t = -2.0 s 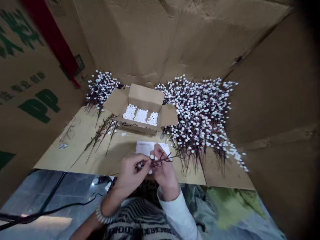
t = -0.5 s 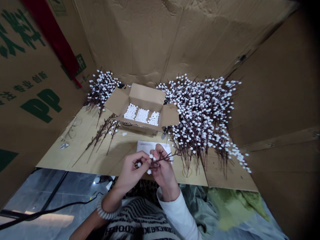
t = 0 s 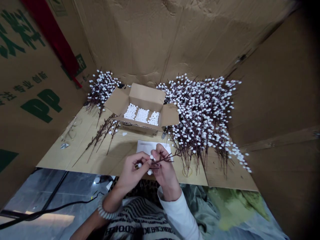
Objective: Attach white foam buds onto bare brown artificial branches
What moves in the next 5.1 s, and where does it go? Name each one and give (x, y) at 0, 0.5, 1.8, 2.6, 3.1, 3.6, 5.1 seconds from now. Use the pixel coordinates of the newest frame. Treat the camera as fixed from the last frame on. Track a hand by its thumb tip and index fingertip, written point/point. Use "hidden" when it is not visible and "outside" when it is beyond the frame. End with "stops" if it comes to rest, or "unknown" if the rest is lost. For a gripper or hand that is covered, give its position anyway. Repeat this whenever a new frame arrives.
brown branch with white buds: (154, 163) (154, 164) (153, 160) (145, 154) (146, 155) (146, 156) (146, 161)
left hand: (152, 161)/(152, 165) (153, 160)/(152, 166) (152, 157)/(154, 162) (148, 154)/(144, 146) (145, 156)/(143, 153) (147, 158)/(132, 155) (148, 161)/(144, 153)

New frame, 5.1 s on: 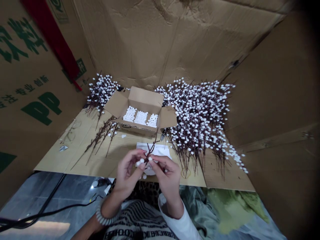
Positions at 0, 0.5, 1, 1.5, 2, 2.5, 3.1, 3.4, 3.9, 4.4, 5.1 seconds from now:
brown branch with white buds: (145, 162) (143, 161) (144, 167) (147, 168) (148, 168) (148, 170) (148, 166) (136, 158) (135, 157) (131, 160) (132, 158)
white foam bud: hidden hidden (155, 154) (151, 158) (152, 161) (151, 163) (150, 158) hidden hidden hidden hidden
left hand: (147, 162)/(143, 154) (144, 156)/(143, 157) (147, 161)/(145, 169) (150, 164)/(148, 173) (151, 165)/(148, 173) (152, 166)/(148, 175) (151, 162)/(148, 171) (141, 156)/(139, 161) (139, 155)/(136, 153) (137, 158)/(133, 156) (138, 156)/(136, 156)
right hand: (148, 162)/(148, 159) (159, 155)/(163, 148) (154, 153)/(157, 151) (152, 161)/(152, 157) (153, 162)/(150, 160) (152, 165)/(148, 163) (157, 157)/(152, 153) (160, 154)/(155, 152) (166, 147)/(163, 145) (148, 118)/(148, 115) (150, 114)/(150, 113)

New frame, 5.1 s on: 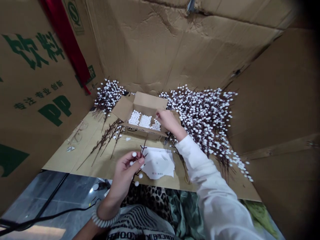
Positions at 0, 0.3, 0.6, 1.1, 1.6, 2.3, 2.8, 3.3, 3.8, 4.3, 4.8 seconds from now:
brown branch with white buds: (138, 160) (142, 160) (145, 160) (147, 162) (147, 162) (147, 163) (146, 163) (146, 162) (146, 162) (147, 162) (142, 162)
white foam bud: hidden (164, 131) (157, 151) (156, 155) (156, 156) (155, 158) (155, 158) (156, 155) (155, 155) (154, 156) hidden
left hand: (145, 159)/(142, 158) (148, 155)/(146, 156) (153, 156)/(149, 158) (151, 159)/(148, 162) (153, 160)/(148, 163) (153, 161)/(149, 164) (153, 160)/(149, 164) (151, 159)/(149, 161) (152, 159)/(151, 161) (151, 158)/(150, 162) (147, 159)/(144, 159)
right hand: (155, 118)/(155, 117) (163, 132)/(164, 130) (157, 152)/(158, 149) (157, 157)/(156, 154) (156, 157)/(155, 154) (154, 158)/(154, 156) (155, 158)/(153, 155) (155, 155)/(155, 152) (156, 156)/(154, 155) (155, 157)/(153, 155) (159, 122)/(156, 120)

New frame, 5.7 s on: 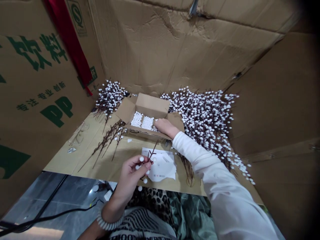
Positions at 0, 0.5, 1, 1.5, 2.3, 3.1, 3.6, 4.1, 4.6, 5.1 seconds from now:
brown branch with white buds: (146, 166) (147, 164) (144, 160) (150, 163) (152, 165) (130, 159) (137, 161) (141, 166) (144, 165) (144, 165)
white foam bud: hidden (176, 143) (163, 154) (158, 160) (158, 163) hidden hidden hidden hidden hidden
left hand: (152, 163)/(149, 164) (153, 162)/(149, 163) (152, 158)/(148, 160) (156, 163)/(151, 166) (157, 165)/(154, 168) (131, 153)/(132, 148) (139, 157)/(138, 154) (143, 160)/(142, 158) (145, 161)/(148, 159) (145, 161)/(150, 160)
right hand: (154, 128)/(154, 123) (175, 145)/(178, 142) (163, 157)/(164, 154) (158, 162)/(158, 161) (156, 164)/(158, 163) (145, 159)/(141, 160) (152, 157)/(154, 153) (153, 161)/(155, 156) (152, 160)/(153, 157) (153, 160)/(150, 157)

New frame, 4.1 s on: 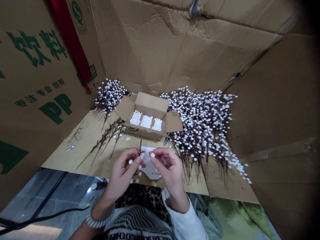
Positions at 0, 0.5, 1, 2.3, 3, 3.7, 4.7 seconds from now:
brown branch with white buds: (138, 163) (141, 161) (141, 162) (143, 163) (144, 163) stops
left hand: (140, 157)/(140, 155) (143, 158)/(146, 156) (142, 158)/(147, 157) (144, 160)/(148, 160) (145, 161)/(149, 161) stops

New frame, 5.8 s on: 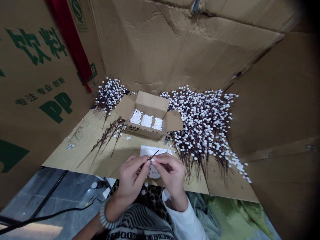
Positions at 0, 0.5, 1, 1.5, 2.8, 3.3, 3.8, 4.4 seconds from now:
brown branch with white buds: (147, 167) (148, 168) (149, 170) (148, 167) (135, 164) (146, 172) (150, 172) (151, 173)
white foam bud: (153, 160) (155, 161) (156, 162) (155, 159) (140, 154) hidden hidden hidden
white foam bud: hidden hidden hidden hidden hidden (155, 145) (165, 142) (157, 158)
left hand: (148, 163)/(153, 163) (149, 163)/(155, 162) (151, 166)/(158, 166) (150, 161)/(154, 162) (138, 152)/(139, 160) (151, 164)/(150, 174) (154, 163)/(154, 173) (156, 167)/(155, 176)
right hand: (152, 161)/(151, 161) (153, 162)/(153, 161) (154, 164)/(155, 163) (154, 160)/(154, 159) (149, 114)/(148, 116) (154, 146)/(156, 143) (164, 142)/(163, 143) (159, 156)/(155, 158)

